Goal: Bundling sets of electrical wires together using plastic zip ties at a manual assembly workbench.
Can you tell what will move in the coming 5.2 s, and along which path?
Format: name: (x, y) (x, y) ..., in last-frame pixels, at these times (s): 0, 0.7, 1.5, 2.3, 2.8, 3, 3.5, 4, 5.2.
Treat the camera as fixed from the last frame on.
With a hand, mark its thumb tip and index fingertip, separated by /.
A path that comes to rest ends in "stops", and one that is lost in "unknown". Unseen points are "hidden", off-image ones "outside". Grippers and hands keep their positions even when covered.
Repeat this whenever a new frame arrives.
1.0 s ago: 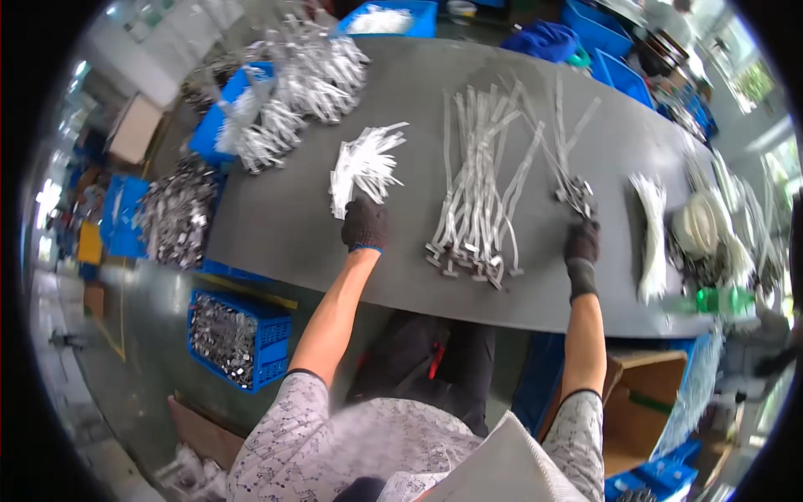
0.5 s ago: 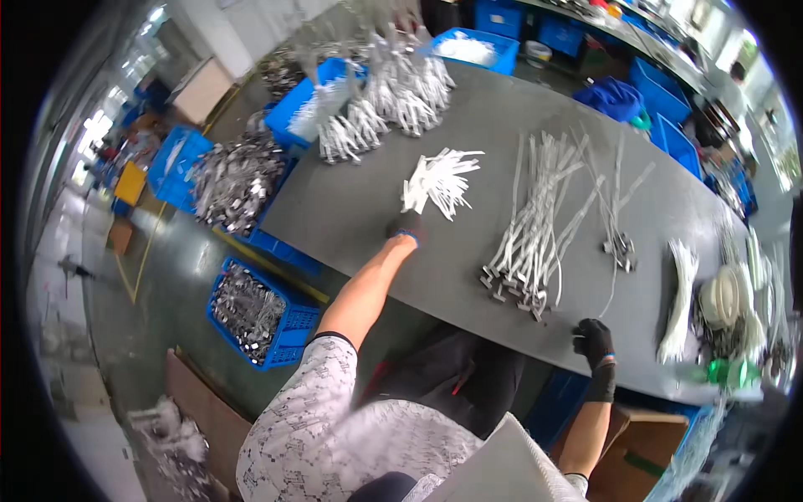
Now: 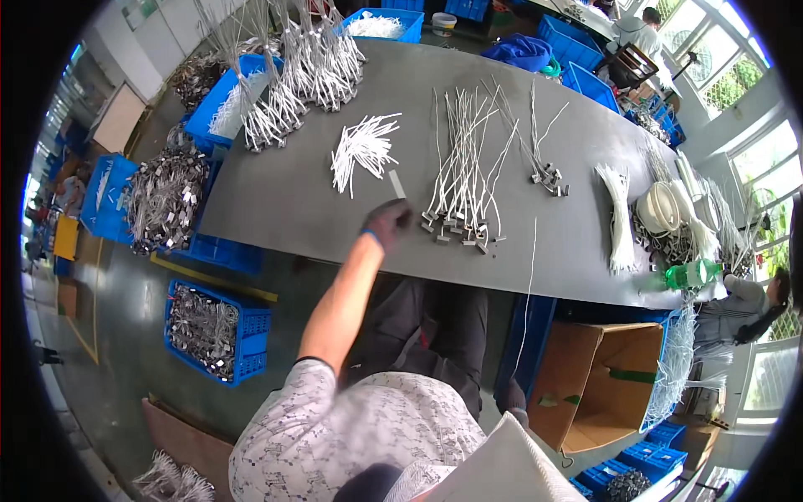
thin wire with connector: (528, 301) (500, 284) (492, 197) hidden hidden hidden hidden hidden hidden
thin wire with connector: hidden hidden hidden (531, 170) (529, 281) (513, 287) (494, 282) (507, 199) hidden
short white sleeve: (397, 184) (495, 216) (491, 245) hidden hidden hidden hidden hidden hidden
short white sleeve: hidden hidden hidden (333, 171) (381, 193) (437, 194) (482, 203) (508, 256) hidden
left hand: (406, 202)/(408, 203) (498, 234)/(493, 236) (499, 246)/(489, 255) (346, 191)/(335, 192) (380, 207)/(382, 207) (448, 216)/(451, 217) (477, 185)/(478, 188) (516, 268)/(506, 273) (474, 212)/(467, 210)
right hand: (500, 386)/(501, 382) (495, 369)/(496, 363) (523, 255)/(510, 254) (546, 221)/(552, 220) (505, 373)/(506, 370) (500, 384)/(499, 379) (505, 374)/(504, 371) (514, 314)/(509, 305) (457, 187)/(469, 198)

